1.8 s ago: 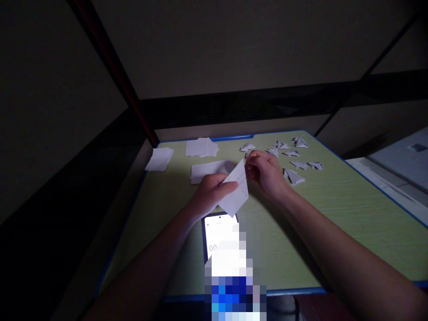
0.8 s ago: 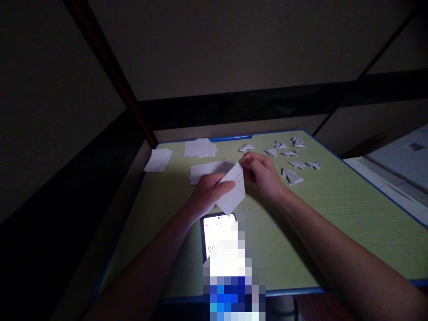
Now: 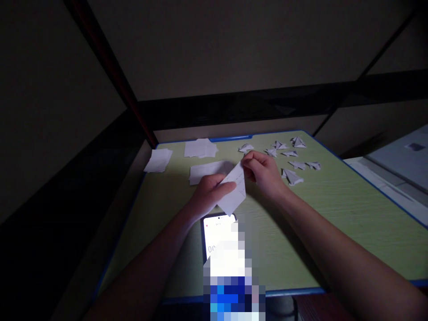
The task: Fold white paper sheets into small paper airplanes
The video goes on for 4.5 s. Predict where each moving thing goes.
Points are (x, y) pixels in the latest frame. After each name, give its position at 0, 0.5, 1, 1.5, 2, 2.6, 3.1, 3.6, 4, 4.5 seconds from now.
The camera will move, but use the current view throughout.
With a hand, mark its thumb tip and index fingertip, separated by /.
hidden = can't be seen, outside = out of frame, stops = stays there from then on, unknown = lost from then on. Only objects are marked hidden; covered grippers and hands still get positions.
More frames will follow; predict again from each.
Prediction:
partly folded white paper: (233, 190) (233, 190) (235, 186) (238, 178) (240, 175) (239, 176) (236, 178) (233, 177) (229, 173) (226, 167)
left hand: (238, 185)/(230, 194) (238, 184)/(230, 193) (238, 184)/(231, 192) (234, 178)/(230, 193) (228, 172)/(229, 192) (230, 175)/(229, 184) (232, 177)/(228, 183) (229, 174)/(225, 181) (228, 172)/(225, 176) (223, 165)/(218, 170)
right hand: (242, 162)/(246, 169) (240, 162)/(243, 169) (243, 159)/(245, 165) (251, 155)/(252, 160) (253, 152)/(255, 158) (252, 153)/(253, 158) (248, 155)/(248, 161) (242, 157)/(247, 167) (235, 166)/(242, 175) (230, 175)/(236, 184)

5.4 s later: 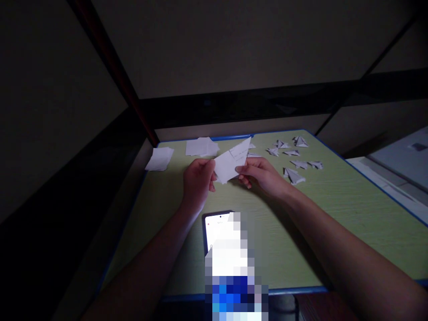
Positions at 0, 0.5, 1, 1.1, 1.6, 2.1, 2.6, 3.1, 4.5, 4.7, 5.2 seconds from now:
partly folded white paper: (231, 161) (231, 155) (228, 157) (229, 157) (232, 156) (233, 156) (227, 158) (226, 161) (224, 159) (224, 159) (221, 158)
left hand: (216, 161)/(213, 170) (231, 170)/(226, 179) (225, 174)/(223, 180) (225, 173)/(223, 179) (223, 166)/(224, 175) (218, 163)/(223, 173) (230, 173)/(224, 192) (229, 176)/(224, 190) (226, 175)/(224, 190) stops
right hand: (234, 170)/(241, 178) (233, 165)/(238, 175) (232, 168)/(238, 176) (232, 168)/(238, 176) (233, 169)/(237, 177) (234, 166)/(235, 176) (229, 170)/(232, 181) (230, 171)/(239, 184) (228, 171)/(241, 184) (230, 170)/(241, 182) (236, 166)/(242, 170)

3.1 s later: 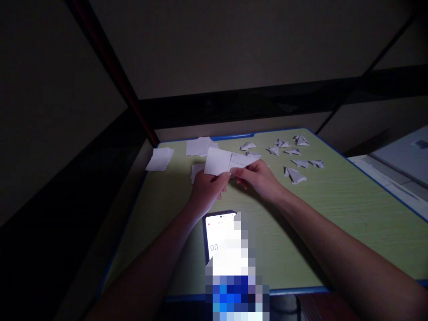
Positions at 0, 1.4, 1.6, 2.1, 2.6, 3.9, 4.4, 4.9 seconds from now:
partly folded white paper: (226, 160) (224, 159) (224, 159) (221, 158) (220, 160) (216, 162) stops
right hand: (230, 171)/(239, 184) (228, 171)/(241, 184) (230, 170)/(241, 181) (236, 165)/(242, 170) (235, 166)/(243, 171) (229, 176)/(235, 176) stops

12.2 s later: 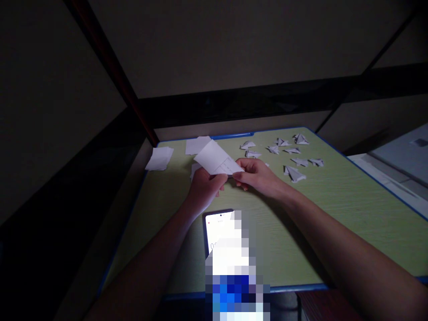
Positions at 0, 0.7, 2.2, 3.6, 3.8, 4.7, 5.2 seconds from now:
partly folded white paper: (216, 160) (215, 159) (212, 158) (213, 155) (213, 153) (221, 153) (224, 155)
left hand: (225, 179)/(224, 183) (224, 178)/(222, 184) (219, 174)/(216, 185) (224, 168)/(216, 183) (223, 167)/(215, 179) (227, 168)/(217, 183) (227, 169)/(221, 185)
right hand: (233, 178)/(236, 177) (232, 179)/(236, 178) (236, 176)/(238, 176) (233, 164)/(240, 170) (235, 160)/(241, 169) (225, 170)/(241, 181) (228, 168)/(239, 177)

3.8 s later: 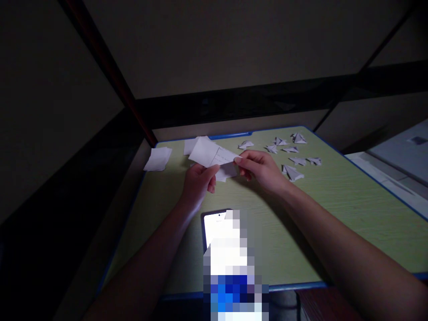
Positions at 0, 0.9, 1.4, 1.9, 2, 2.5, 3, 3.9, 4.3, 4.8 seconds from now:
partly folded white paper: (211, 153) (219, 153) (222, 155) (224, 155) (224, 155) (224, 155) (225, 155) stops
left hand: (221, 167)/(213, 179) (225, 168)/(215, 183) (225, 169)/(219, 185) (224, 168)/(217, 183) (225, 168)/(217, 184) (223, 168)/(217, 183) (225, 170)/(218, 186) (225, 173)/(219, 188) (222, 172)/(217, 181) (224, 170)/(218, 179)
right hand: (233, 160)/(239, 169) (223, 170)/(239, 180) (226, 167)/(237, 177) (228, 167)/(236, 175) (228, 167)/(236, 174) (228, 166)/(237, 175) (229, 165)/(237, 174) (224, 170)/(236, 180) stops

